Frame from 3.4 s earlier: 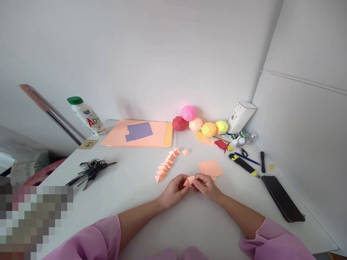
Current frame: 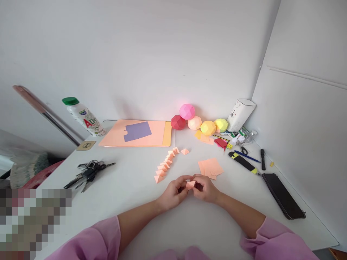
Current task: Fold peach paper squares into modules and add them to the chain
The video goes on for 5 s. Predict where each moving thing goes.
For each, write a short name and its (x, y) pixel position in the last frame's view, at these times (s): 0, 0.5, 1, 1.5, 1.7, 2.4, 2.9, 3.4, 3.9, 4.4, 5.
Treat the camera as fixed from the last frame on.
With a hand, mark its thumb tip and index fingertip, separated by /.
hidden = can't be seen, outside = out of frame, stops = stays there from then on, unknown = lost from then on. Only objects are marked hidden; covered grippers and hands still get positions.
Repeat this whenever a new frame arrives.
left hand: (189, 190)/(193, 180) (191, 186)/(185, 191) (188, 187)/(183, 190) (187, 187)/(183, 190) (188, 186)/(182, 191) (187, 186)/(182, 191) (188, 182)/(184, 192) (187, 179)/(187, 187) (187, 178)/(185, 184) (185, 177)/(188, 186) (186, 177)/(188, 184)
right hand: (194, 191)/(189, 187) (194, 189)/(195, 188) (195, 189)/(195, 188) (195, 188)/(195, 188) (195, 188)/(195, 188) (195, 187)/(194, 184) (195, 184)/(190, 184) stops

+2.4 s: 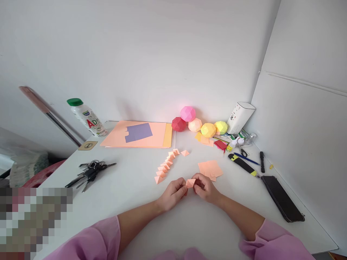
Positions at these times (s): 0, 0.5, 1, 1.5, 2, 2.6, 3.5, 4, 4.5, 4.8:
folded peach paper module: (190, 183) (192, 184) (191, 185) (189, 184) (189, 184) (189, 183) (189, 177) (187, 169) (183, 155) (184, 155)
left hand: (187, 187)/(181, 192) (188, 183)/(184, 193) (187, 180)/(186, 188) (187, 179)/(184, 185) (185, 178)/(188, 187) (186, 178)/(187, 185) (185, 178)/(185, 188) (191, 195)/(180, 199) (193, 198)/(182, 204) (194, 198)/(185, 202)
right hand: (195, 188)/(193, 185) (195, 185)/(190, 185) (192, 186)/(193, 187) (192, 186)/(190, 189) (192, 186)/(189, 187) (193, 184)/(192, 186) (195, 177)/(195, 181) (193, 169)/(193, 172) (187, 156)/(186, 159) (189, 156)/(188, 159)

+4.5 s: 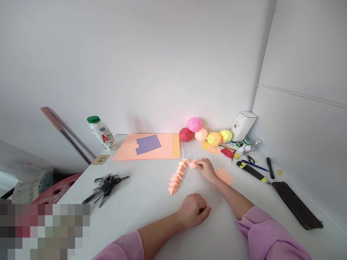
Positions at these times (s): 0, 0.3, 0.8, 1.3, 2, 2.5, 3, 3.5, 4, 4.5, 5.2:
peach paper square: hidden hidden hidden hidden (217, 180) (220, 180) (221, 178) (206, 200) (206, 200) (206, 194) (204, 194)
left hand: (209, 209)/(199, 215) (209, 209)/(201, 213) (212, 211)/(205, 216) (210, 212)/(203, 217) (210, 211)/(202, 217) (210, 212)/(202, 217) (211, 208)/(206, 219) (204, 187)/(205, 192) (206, 190)/(209, 201) (209, 197)/(207, 193) (207, 194)/(207, 196)
right hand: (197, 166)/(196, 169) (199, 166)/(198, 169) (200, 166)/(198, 169) (199, 165)/(198, 166) (223, 182)/(220, 175) (228, 179)/(222, 177) (228, 176)/(223, 176) (208, 202)/(202, 204) (208, 199)/(206, 202) (208, 197)/(208, 203) (209, 193)/(210, 197)

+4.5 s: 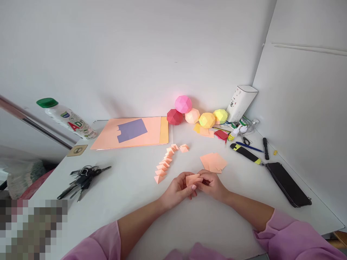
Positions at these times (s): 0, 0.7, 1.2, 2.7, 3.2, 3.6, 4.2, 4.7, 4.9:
stack of peach paper squares: (214, 162) (214, 162) (214, 162) (214, 162) (214, 162) (217, 162) (224, 159) stops
right hand: (195, 183)/(196, 188) (197, 179)/(199, 182) (196, 179)/(199, 181) (196, 181)/(196, 185) (197, 179)/(197, 185) (205, 169)/(197, 168) (203, 175)/(198, 171) (196, 183)/(196, 186) (196, 181)/(198, 185)

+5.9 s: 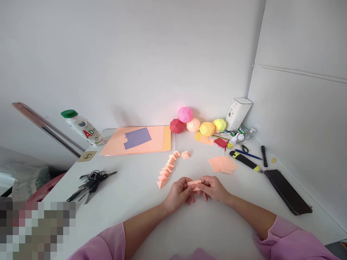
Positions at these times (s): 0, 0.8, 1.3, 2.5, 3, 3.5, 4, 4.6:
left hand: (195, 184)/(193, 187) (195, 184)/(194, 188) (195, 184)/(193, 187) (195, 184)/(193, 187) (193, 183)/(193, 186) (194, 183)/(193, 189) (196, 191)/(195, 195) (197, 192)/(194, 197)
right hand: (198, 184)/(202, 190) (198, 184)/(201, 190) (198, 185)/(203, 191) (198, 184)/(203, 191) (199, 183)/(203, 191) (199, 184)/(202, 191) (199, 185)/(201, 193) (199, 192)/(202, 192)

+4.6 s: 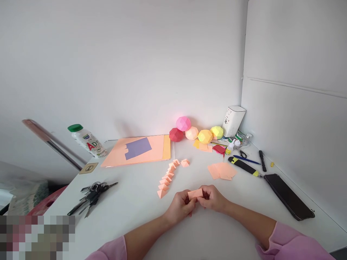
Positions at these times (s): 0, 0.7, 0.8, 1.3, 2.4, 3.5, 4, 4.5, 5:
left hand: (197, 200)/(195, 205) (195, 197)/(192, 206) (196, 195)/(191, 206) (197, 200)/(194, 205) (196, 196)/(189, 194) (196, 195)/(194, 194) (192, 189)/(193, 196) (193, 191)/(192, 199) (197, 199)/(196, 192)
right hand: (199, 200)/(202, 200) (203, 196)/(204, 196) (202, 193)/(204, 194) (198, 200)/(200, 203) (200, 199)/(199, 200) (200, 195)/(198, 189) (198, 195)/(201, 199) (199, 194)/(204, 198) (198, 194)/(205, 198)

